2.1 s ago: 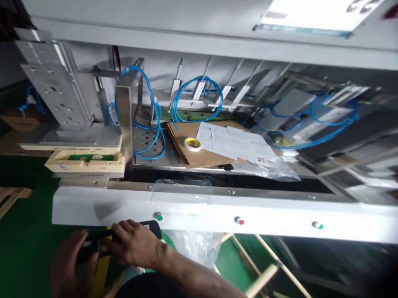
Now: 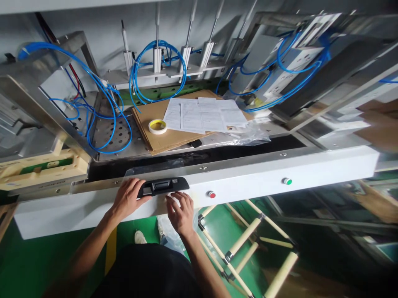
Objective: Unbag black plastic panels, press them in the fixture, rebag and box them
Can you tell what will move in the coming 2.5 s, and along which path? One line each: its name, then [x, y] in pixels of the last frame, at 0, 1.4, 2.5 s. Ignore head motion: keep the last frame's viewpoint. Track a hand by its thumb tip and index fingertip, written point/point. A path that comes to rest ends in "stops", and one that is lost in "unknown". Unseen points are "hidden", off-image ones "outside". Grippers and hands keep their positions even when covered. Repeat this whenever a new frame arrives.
black plastic panel: [162, 186] [154, 185] [150, 179]
left hand: [148, 193]/[146, 182] [149, 198]/[151, 184] [146, 183]/[150, 174]
right hand: [170, 199]/[166, 196] [166, 183]/[163, 182] [156, 181]/[150, 176]

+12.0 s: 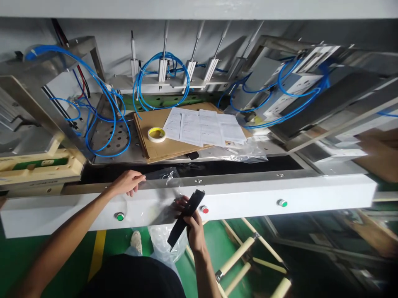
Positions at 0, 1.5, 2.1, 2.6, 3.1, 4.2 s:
black plastic panel: [186, 218] [181, 215] [188, 217] [194, 218] [119, 213] [37, 153]
left hand: [145, 176]/[144, 183] [146, 195]/[145, 182] [142, 190]/[142, 175] [137, 193]/[137, 185] [112, 208]/[117, 208] [8, 182]/[17, 179]
right hand: [183, 215]/[180, 197] [177, 211]/[179, 193] [185, 213]/[186, 200] [188, 213]/[190, 203] [131, 220]/[127, 194] [41, 155]/[49, 143]

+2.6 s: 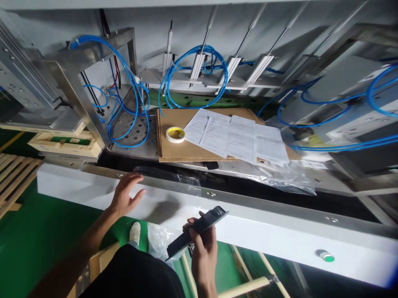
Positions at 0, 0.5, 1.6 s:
black plastic panel: [197, 232] [122, 201] [69, 132]
left hand: [143, 188]/[144, 180] [117, 195]/[121, 196] [45, 151]/[52, 150]
right hand: [191, 224]/[195, 214] [131, 212]/[132, 186] [72, 134]/[79, 126]

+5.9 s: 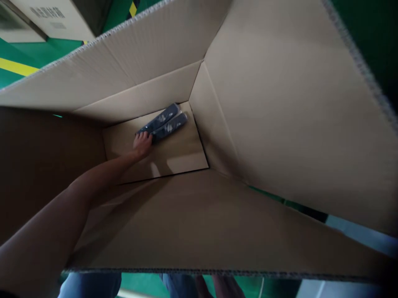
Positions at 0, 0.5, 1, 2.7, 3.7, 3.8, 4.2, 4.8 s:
black panel in clear bag: [167, 129] [167, 137] [152, 148] hidden hidden hidden hidden hidden
left hand: [151, 143]/[151, 137] [150, 148]/[149, 147] [144, 153]/[140, 158] unknown

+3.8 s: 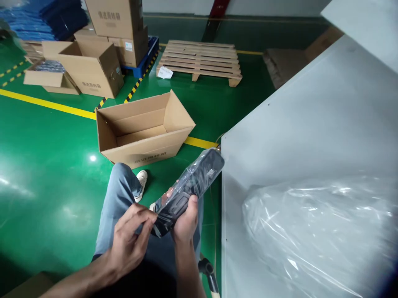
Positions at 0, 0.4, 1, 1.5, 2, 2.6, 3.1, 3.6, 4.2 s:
black panel in clear bag: [188, 192] [188, 187] [166, 202] [167, 181] [160, 188] [141, 175] [138, 179] [140, 184] [139, 182]
left hand: [149, 218]/[158, 223] [158, 239]/[168, 239] [168, 206]/[164, 204] [161, 204]/[150, 191] [155, 191]/[154, 191] [137, 170]/[142, 173] [132, 163]/[141, 174] [134, 167]/[142, 178] [132, 168]/[141, 178]
right hand: [192, 193]/[171, 190] [195, 186]/[170, 196] [178, 191]/[165, 183] [175, 195]/[174, 191] [176, 195]/[175, 187] [156, 215]/[153, 212] [150, 223]/[154, 205] [152, 214]/[148, 209] [161, 212]/[158, 216]

